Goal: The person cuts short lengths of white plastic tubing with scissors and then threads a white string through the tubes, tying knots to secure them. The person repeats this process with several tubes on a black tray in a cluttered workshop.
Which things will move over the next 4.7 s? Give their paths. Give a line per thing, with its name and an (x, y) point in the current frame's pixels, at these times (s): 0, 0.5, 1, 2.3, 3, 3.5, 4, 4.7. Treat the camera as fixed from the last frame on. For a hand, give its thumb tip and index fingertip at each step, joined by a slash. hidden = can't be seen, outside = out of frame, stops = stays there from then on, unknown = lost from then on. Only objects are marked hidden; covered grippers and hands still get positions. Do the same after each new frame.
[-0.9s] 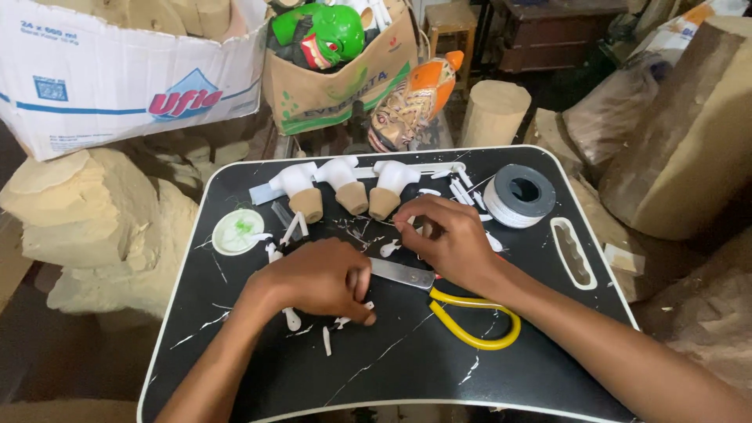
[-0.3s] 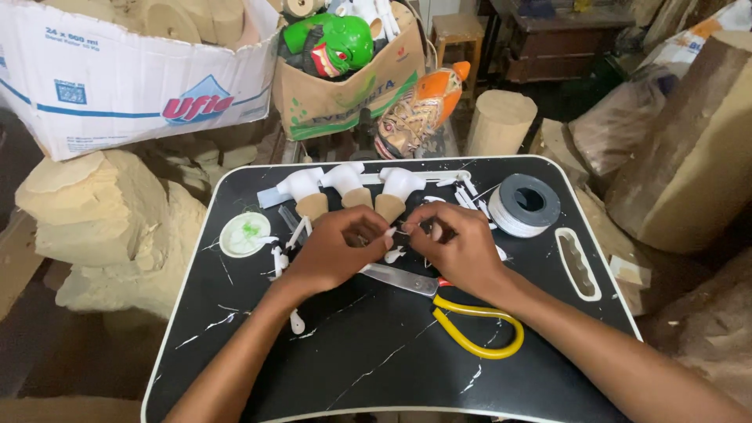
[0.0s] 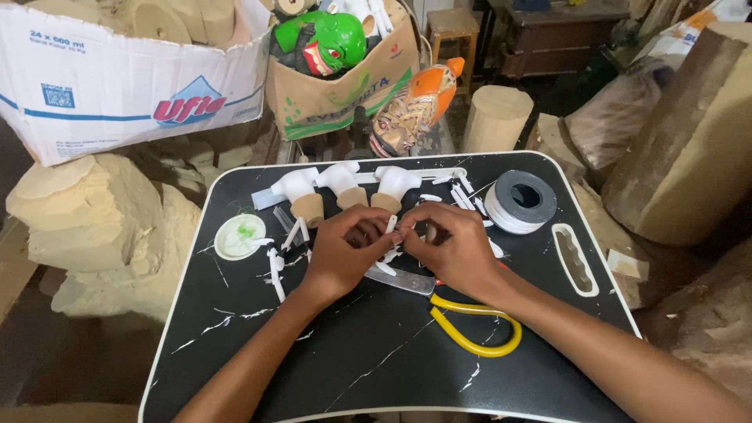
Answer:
short white plastic tube: (391, 224) (396, 232) (394, 231) (390, 236) (391, 236) (388, 234) (390, 235) (388, 243)
short white string: (399, 230) (403, 241) (402, 236) (400, 245) (400, 246) (400, 248) (401, 248) (396, 233)
left hand: (396, 235)/(391, 217) (401, 236)/(396, 219) (399, 237)/(393, 218) (396, 240)/(394, 221) (397, 241)/(394, 221) (396, 239)/(391, 223) (398, 243)/(388, 225) (378, 222)/(385, 221)

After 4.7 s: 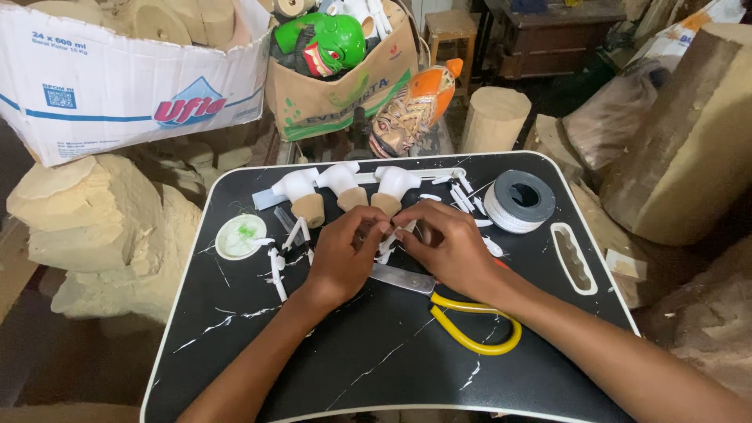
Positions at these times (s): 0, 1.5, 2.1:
short white plastic tube: (388, 242) (378, 228) (380, 236)
left hand: (377, 222)/(384, 220) (361, 218)/(368, 217) (359, 218)/(371, 217)

